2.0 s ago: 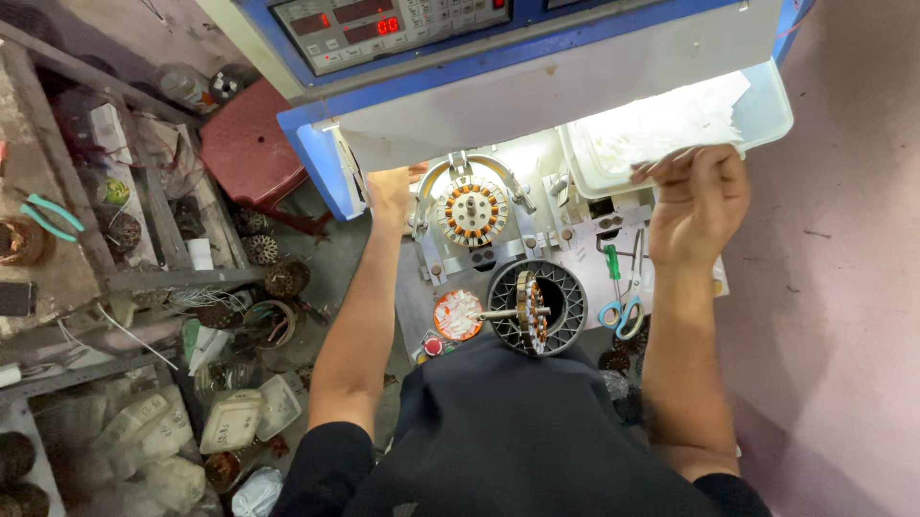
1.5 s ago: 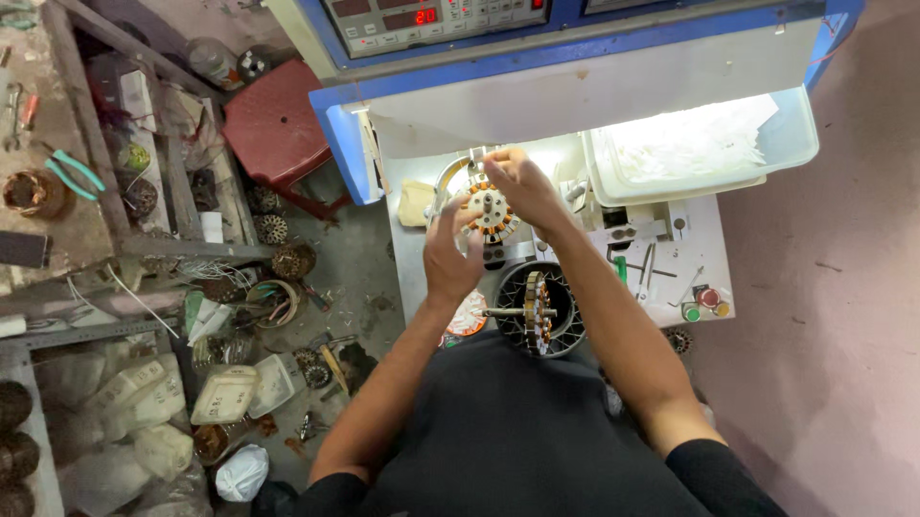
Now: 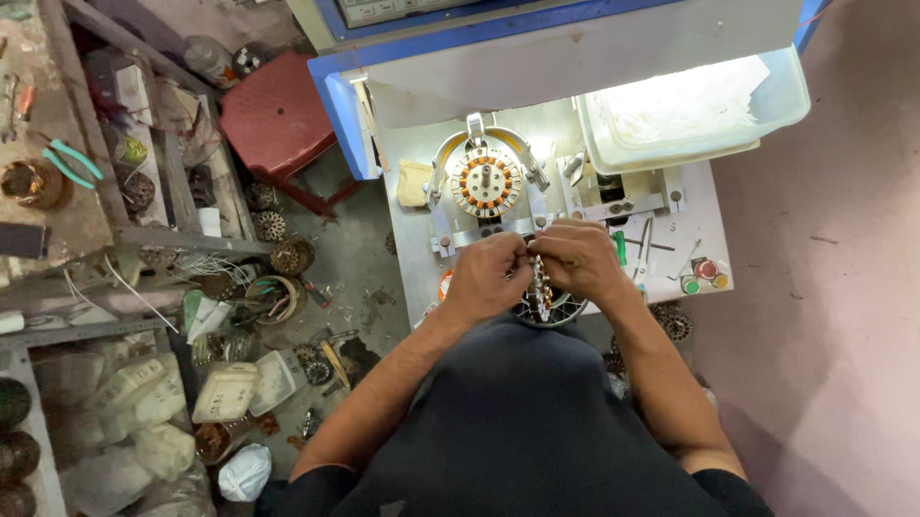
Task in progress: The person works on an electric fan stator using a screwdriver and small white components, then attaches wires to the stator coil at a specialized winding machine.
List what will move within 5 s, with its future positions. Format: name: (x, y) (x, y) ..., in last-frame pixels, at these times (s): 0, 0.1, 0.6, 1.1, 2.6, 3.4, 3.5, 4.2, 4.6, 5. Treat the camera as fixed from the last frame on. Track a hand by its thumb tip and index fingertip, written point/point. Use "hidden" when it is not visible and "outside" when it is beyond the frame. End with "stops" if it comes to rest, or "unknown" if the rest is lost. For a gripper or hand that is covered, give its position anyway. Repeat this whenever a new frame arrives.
left hand: (526, 262)/(521, 257) (520, 262)/(519, 257) (498, 256)/(499, 229) (476, 248)/(472, 240) (500, 205)/(497, 197) (500, 208)/(495, 201) (498, 208)/(494, 199) (502, 210)/(497, 201) (489, 225)/(475, 212) (515, 171)/(501, 167)
right hand: (542, 244)/(533, 248) (542, 236)/(534, 242) (536, 173)/(538, 144) (588, 295)/(585, 281) (533, 233)/(530, 235) (520, 232)/(521, 243) (519, 232)/(521, 243) (519, 234)/(541, 236) (566, 261)/(561, 251) (585, 260)/(596, 251)

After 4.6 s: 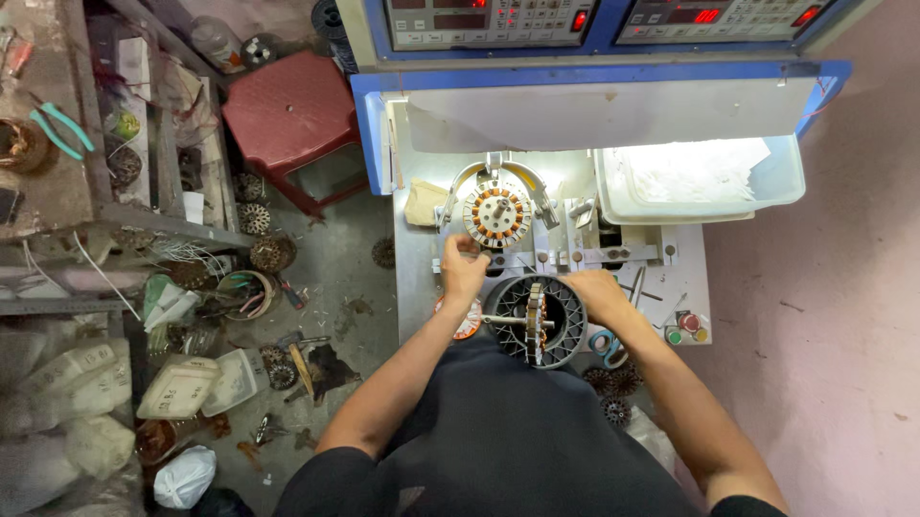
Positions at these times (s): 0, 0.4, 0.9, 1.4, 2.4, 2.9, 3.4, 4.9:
left hand: (490, 253)/(477, 239) (524, 206)/(511, 200) (521, 197)/(515, 197) (520, 201)/(513, 201) (514, 286)/(508, 280) (517, 249)/(521, 244) (497, 246)/(495, 237) (497, 245)/(497, 235)
right hand: (559, 297)/(555, 286) (576, 298)/(587, 291) (663, 296)/(663, 293) (595, 254)/(593, 247) (572, 305)/(572, 297) (538, 276)/(536, 272) (529, 275)/(523, 266) (519, 278)/(516, 273)

